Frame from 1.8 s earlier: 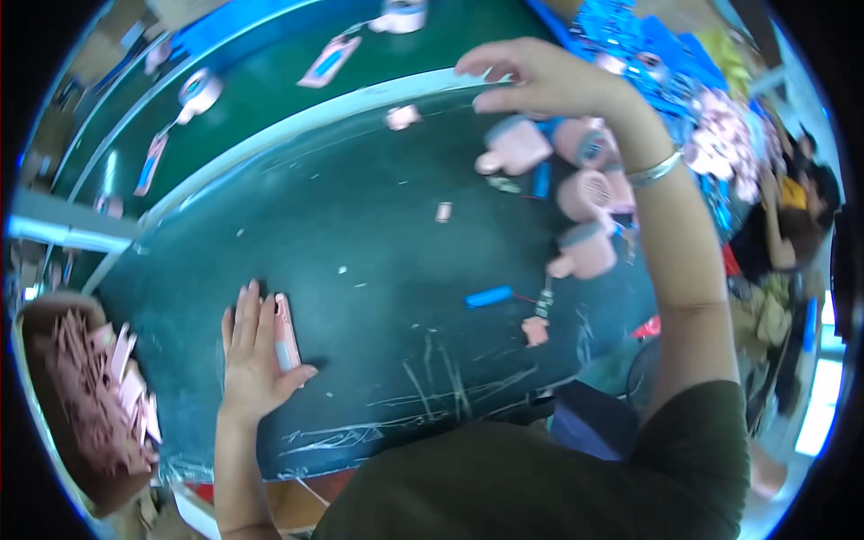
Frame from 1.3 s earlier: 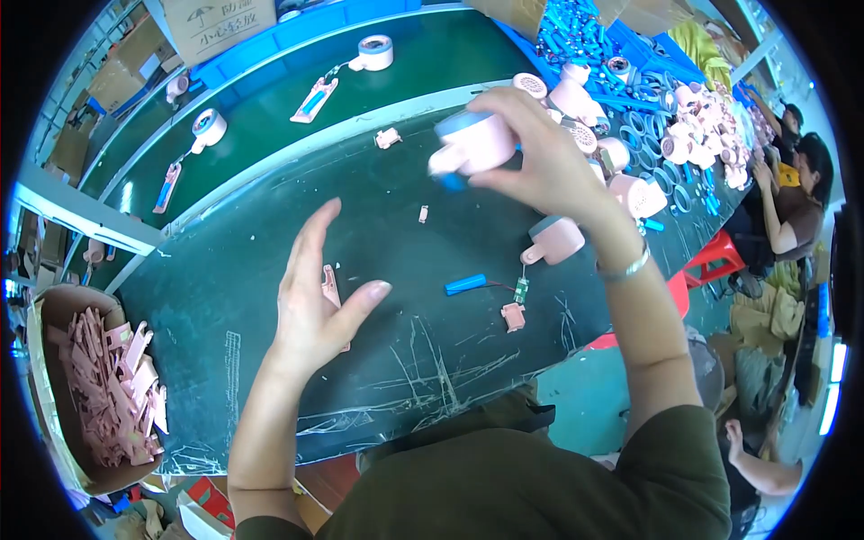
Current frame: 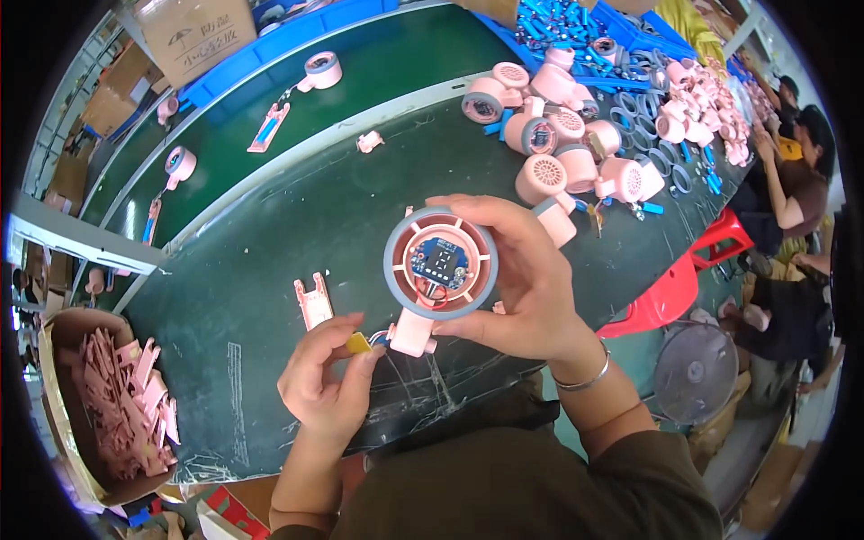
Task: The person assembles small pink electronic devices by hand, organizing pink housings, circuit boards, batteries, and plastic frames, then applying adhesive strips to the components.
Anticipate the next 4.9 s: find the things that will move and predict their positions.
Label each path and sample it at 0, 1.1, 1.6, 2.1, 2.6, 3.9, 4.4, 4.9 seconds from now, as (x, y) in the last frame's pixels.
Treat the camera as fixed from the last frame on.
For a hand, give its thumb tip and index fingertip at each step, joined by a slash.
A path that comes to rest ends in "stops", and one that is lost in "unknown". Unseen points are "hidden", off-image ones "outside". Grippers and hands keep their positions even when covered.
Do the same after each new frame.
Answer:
pink fan head with grey rim and wired battery: (440, 265) (438, 313) (438, 316) (440, 318) (433, 255) (345, 60) (300, 90) (300, 90)
pink plastic handle cover: (315, 304) (315, 304) (315, 304) (315, 304) (315, 304) (292, 97) (237, 135) (237, 135)
left hand: (370, 348)/(345, 327) (371, 371)/(342, 353) (372, 375)/(342, 354) (389, 381)/(347, 346) (349, 351)/(344, 335) (278, 117)/(273, 95) (188, 372)/(170, 367) (162, 377)/(157, 356)
right hand: (436, 332)/(449, 203) (431, 360)/(436, 272) (432, 364)/(436, 274) (435, 361)/(439, 278) (419, 310)/(436, 190) (343, 80)/(358, 54) (356, 215)/(337, 195) (342, 394)/(316, 367)

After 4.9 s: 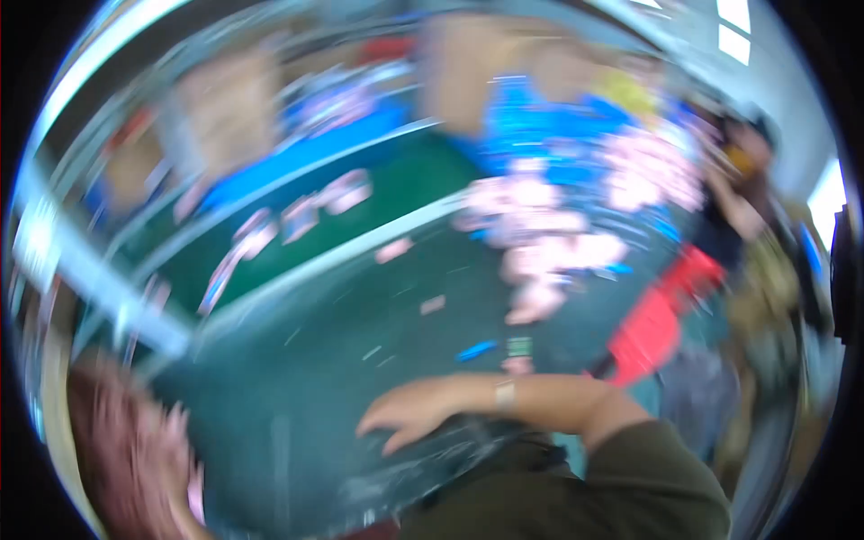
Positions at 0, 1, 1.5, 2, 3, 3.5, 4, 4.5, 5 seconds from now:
pink plastic handle cover: hidden hidden (348, 388) (367, 360) (404, 376) (406, 368) (409, 362) stops
pink plastic handle cover: hidden hidden (331, 431) (338, 412) (371, 385) (379, 377) (379, 377) (379, 377) (388, 378)
pink plastic handle cover: hidden hidden (302, 381) (302, 381) (302, 381) (310, 386) (359, 384) stops
pink plastic handle cover: hidden hidden (265, 442) (302, 446) (302, 446) (302, 446) (302, 446) (336, 397) (332, 383)
yellow adhesive backing paper: hidden hidden hidden (315, 399) (312, 394) (311, 392) (363, 391) stops
yellow adhesive backing paper: hidden hidden hidden hidden hidden hidden (299, 440) (339, 401) hidden
left hand: (181, 447)/(176, 426) (290, 392)/(270, 367) (342, 442)/(312, 393) (336, 434)/(328, 416) (352, 367)/(367, 356) (328, 415)/(302, 356) (320, 457)/(281, 403) (333, 433)/(322, 375) (404, 407)/(376, 337)
right hand: (389, 454)/(361, 434) (391, 462)/(373, 442) (408, 401)/(392, 380) (390, 367)/(379, 357) (424, 378)/(403, 347) (418, 400)/(389, 352) (438, 398)/(408, 360) (447, 394)/(428, 361) (430, 369)/(427, 366)

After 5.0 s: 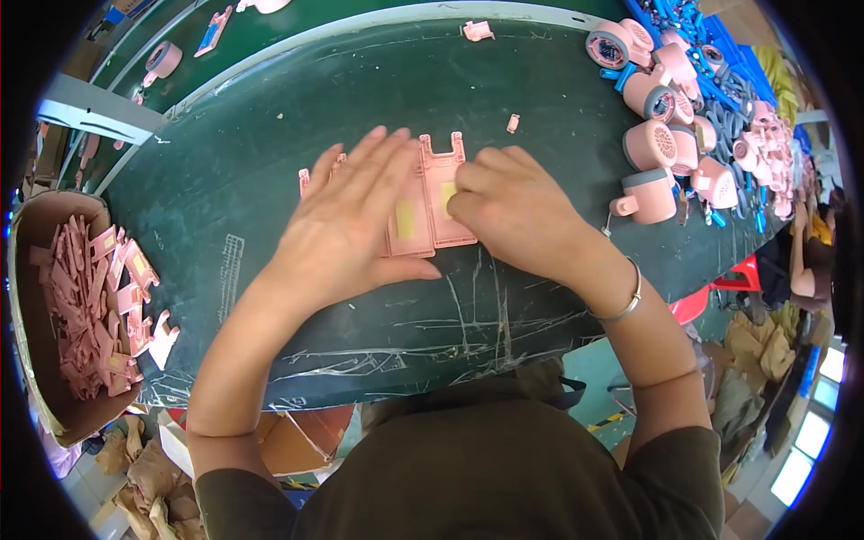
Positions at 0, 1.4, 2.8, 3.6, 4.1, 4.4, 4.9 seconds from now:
pink plastic handle cover: (448, 196) hidden (449, 165) stops
pink plastic handle cover: (409, 216) hidden (413, 209) (404, 229) (396, 245) stops
pink plastic handle cover: (360, 214) (360, 214) (360, 214) (356, 208) (346, 228) (365, 218) (359, 255)
yellow adhesive backing paper: (405, 220) hidden (409, 158) hidden hidden hidden hidden
yellow adhesive backing paper: (363, 225) (363, 225) (363, 225) (350, 218) (340, 212) (362, 198) (301, 290)
left hand: (417, 262)/(409, 144) (373, 152)/(407, 135) (411, 263)/(401, 253) (365, 270)/(358, 266) (299, 241)/(333, 239) (372, 271)/(357, 256) (276, 230)/(312, 239)
right hand: (473, 218)/(471, 212) (413, 241)/(414, 215) (419, 167)/(425, 156) (372, 237)/(379, 233) (355, 218)/(358, 205) (362, 195)/(368, 180) (311, 299)/(307, 285)

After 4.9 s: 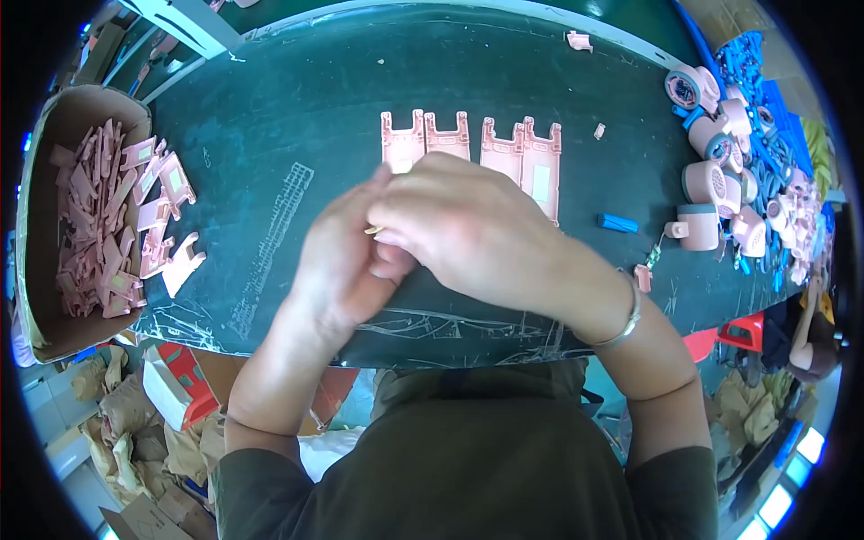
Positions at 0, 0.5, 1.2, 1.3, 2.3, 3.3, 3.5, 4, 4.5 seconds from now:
pink plastic handle cover: (404, 148) (399, 172) (394, 171) (393, 171) (375, 173) (394, 173) (392, 175) (397, 173) (390, 172)
yellow adhesive backing paper: (374, 229) (423, 231) stops
left hand: (356, 165)/(394, 183) (384, 235)/(377, 219) (393, 229)/(389, 220) (393, 229)/(388, 221) (366, 242)/(370, 212) (345, 227)/(347, 212) (378, 239)/(380, 221) (378, 235)/(383, 222) (381, 230)/(387, 221)
right hand: (394, 237)/(391, 222) (415, 193)/(419, 188) (400, 204)/(406, 194) (397, 205)/(404, 197) (390, 230)/(402, 230) (425, 185)/(422, 185) (416, 193)/(420, 189) (413, 122)/(421, 117) (414, 196)/(410, 192)

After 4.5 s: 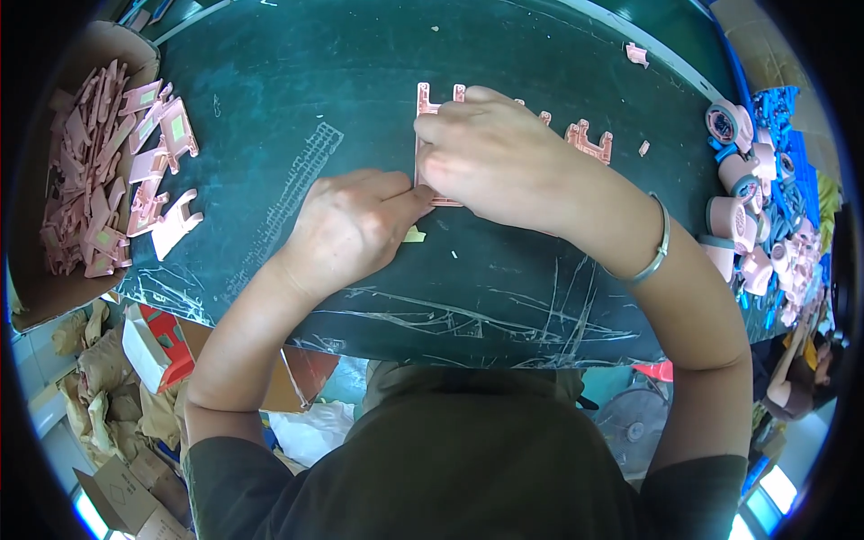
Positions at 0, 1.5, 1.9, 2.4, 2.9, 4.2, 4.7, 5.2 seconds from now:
pink plastic handle cover: (435, 148) (461, 147) stops
pink plastic handle cover: (175, 225) (175, 225) (175, 225) hidden hidden (323, 138) (386, 144) (419, 147)
yellow adhesive backing paper: hidden hidden hidden hidden hidden hidden (387, 152) (420, 155)
left hand: (414, 210)/(423, 202) (436, 204)/(411, 211) (172, 309)/(183, 312) (226, 320)/(224, 322) unknown
right hand: (455, 179)/(451, 175) (516, 277)/(515, 259) (610, 294)/(611, 281) (557, 308)/(555, 295) (487, 329)/(488, 313) (497, 351)/(500, 335) (533, 322)/(536, 306) (442, 173)/(447, 168)

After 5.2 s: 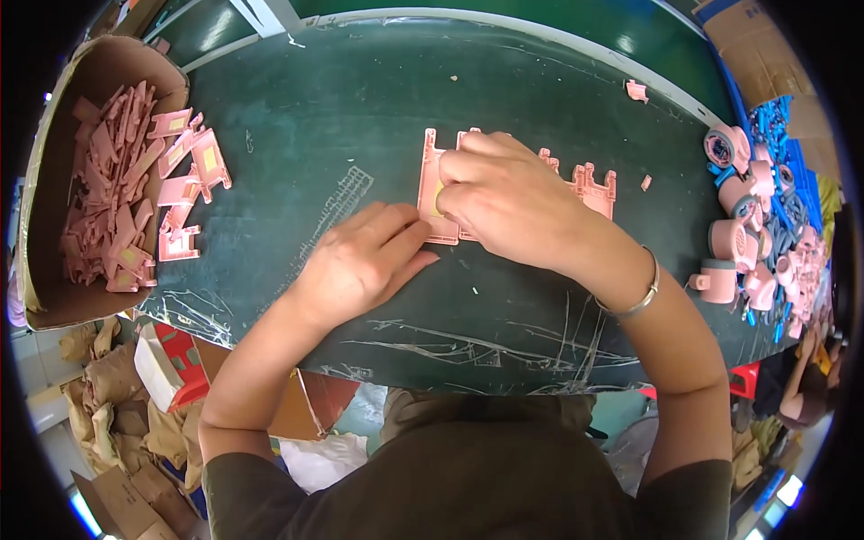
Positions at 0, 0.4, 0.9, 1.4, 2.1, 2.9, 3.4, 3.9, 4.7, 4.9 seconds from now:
pink plastic handle cover: (209, 161) (209, 161) (209, 161) (216, 154) (376, 190) (389, 145) (392, 161) (395, 180) stops
pink plastic handle cover: (178, 243) (178, 243) (178, 243) (178, 243) (178, 243) hidden hidden hidden (179, 249) (196, 251)
yellow adhesive backing paper: (209, 158) (209, 158) (209, 158) (219, 153) (372, 192) hidden hidden hidden hidden hidden
left hand: (423, 255)/(426, 227) (424, 248)/(427, 235) (333, 184)/(365, 175) (234, 196)/(224, 185) (361, 203)/(337, 205) (363, 243)/(368, 243) (282, 170)/(327, 174) (193, 151)/(212, 136) (204, 262)/(179, 248) (224, 255)/(218, 258)
right hand: (459, 216)/(463, 211) (444, 204)/(452, 197) (411, 278)/(381, 246) (494, 285)/(486, 264) (495, 257)/(492, 243) (361, 225)/(366, 215) (355, 165)/(364, 156) (340, 302)/(321, 270) (521, 307)/(516, 299) (506, 306)/(500, 300)

